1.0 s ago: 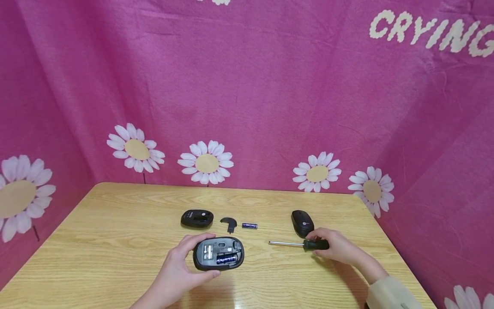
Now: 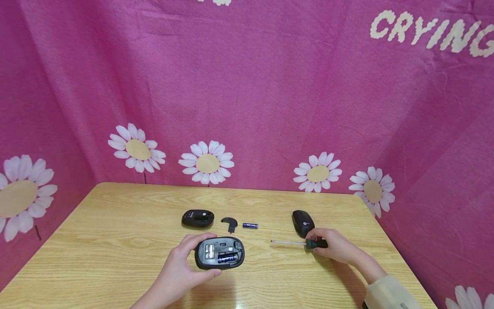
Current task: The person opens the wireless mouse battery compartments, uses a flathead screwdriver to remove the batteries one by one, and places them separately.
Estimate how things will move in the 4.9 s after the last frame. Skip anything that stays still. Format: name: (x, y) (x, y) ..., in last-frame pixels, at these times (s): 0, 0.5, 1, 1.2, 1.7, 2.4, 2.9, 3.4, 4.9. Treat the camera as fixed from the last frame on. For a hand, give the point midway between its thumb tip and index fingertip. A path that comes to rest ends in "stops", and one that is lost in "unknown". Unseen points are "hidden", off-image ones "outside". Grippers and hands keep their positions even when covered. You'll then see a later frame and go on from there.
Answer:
green-handled flathead screwdriver: (307, 244) (307, 235) (303, 230) (298, 232) (288, 241) (281, 250) (278, 251) (276, 253) (272, 252)
right hand: (310, 241) (311, 233) (308, 228) (304, 230) (293, 239) (287, 246) (284, 246) (284, 247) (279, 248)

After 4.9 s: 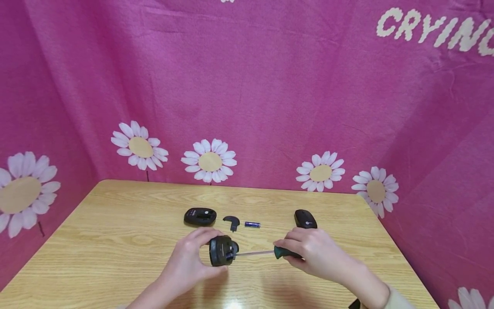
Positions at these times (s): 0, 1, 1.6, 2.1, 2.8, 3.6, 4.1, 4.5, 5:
green-handled flathead screwdriver: (275, 251) (283, 250) (280, 250) (277, 250) (281, 247) (295, 241) (297, 249) stops
blue AA battery: (230, 255) (227, 254) (227, 250) (226, 245) (226, 245) (222, 247) (221, 250) stops
left hand: (229, 248) (223, 243) (222, 239) (223, 238) (222, 237) (219, 237) (217, 239) stops
right hand: (282, 247) (288, 246) (287, 248) (284, 248) (287, 245) (299, 239) (301, 246) stops

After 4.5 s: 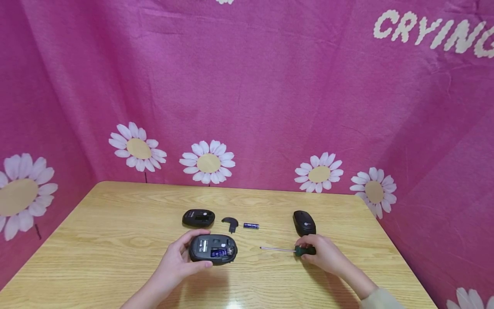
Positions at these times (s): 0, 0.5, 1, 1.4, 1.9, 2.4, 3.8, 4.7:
black wireless mouse: (213, 249) (212, 249) (213, 249) (215, 248) (221, 251) (225, 252) (225, 253) (200, 242)
green-handled flathead screwdriver: (295, 251) (298, 249) (306, 251) stops
blue AA battery: (220, 253) (219, 253) (220, 253) (222, 252) (228, 254) (233, 255) (239, 254) (252, 246)
left hand: (216, 242) (216, 243) (217, 242) (219, 242) (223, 243) (228, 245) (228, 246) (204, 238)
right hand: (300, 247) (303, 246) (301, 241) (294, 232) (277, 231) (255, 240) (250, 248) (262, 241)

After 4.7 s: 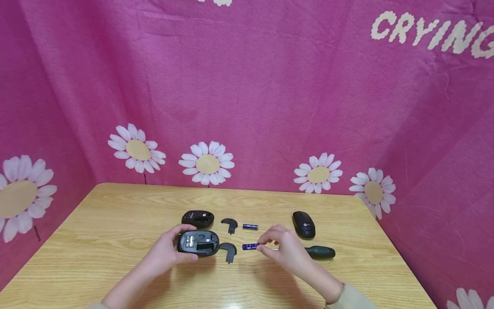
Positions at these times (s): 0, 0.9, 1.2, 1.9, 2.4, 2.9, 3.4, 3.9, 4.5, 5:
black wireless mouse: (198, 243) (188, 245) stops
blue AA battery: (251, 246) (249, 255) stops
left hand: (203, 239) (193, 242) (193, 241) (192, 242) (189, 236) (196, 220) (221, 213) (254, 200) (283, 203) (294, 209)
right hand: (261, 242) (258, 248) (259, 249) (260, 252) (263, 248) (273, 238) (288, 223) (306, 205) (315, 200) (315, 204)

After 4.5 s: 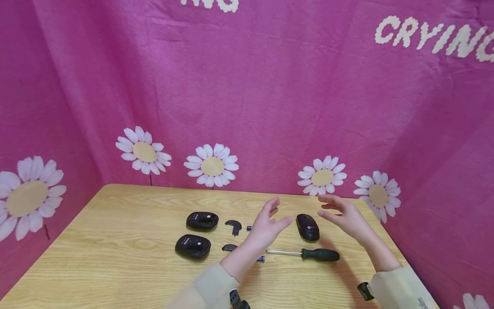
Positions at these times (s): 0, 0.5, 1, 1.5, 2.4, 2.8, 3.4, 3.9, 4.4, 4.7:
black wireless mouse: (307, 227) (307, 227) (307, 227) (307, 226) (308, 220) (305, 216) (298, 210) (291, 209) (279, 212) (270, 218)
left hand: (287, 204) (298, 212) (304, 219) (306, 223) (308, 218) (300, 211) (291, 203) (284, 203) (271, 207) (261, 213)
right hand: (319, 203) (318, 206) (314, 215) (311, 219) (311, 213) (309, 208) (304, 204) (297, 204) (288, 208) (282, 215)

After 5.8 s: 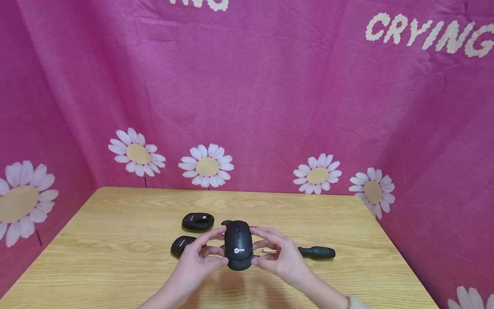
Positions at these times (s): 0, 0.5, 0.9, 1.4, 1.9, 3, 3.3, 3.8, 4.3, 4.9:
black wireless mouse: (239, 245) (238, 246) (238, 249) (239, 249) (239, 254) (237, 266) (237, 269) stops
black mouse battery cover: hidden hidden hidden hidden (240, 241) (239, 248) stops
left hand: (232, 239) (231, 241) (234, 244) (236, 244) (235, 247) (235, 249) stops
right hand: (252, 241) (252, 240) (252, 242) (250, 248) (251, 249) (250, 254) (247, 252) (246, 253) (245, 252) (244, 248)

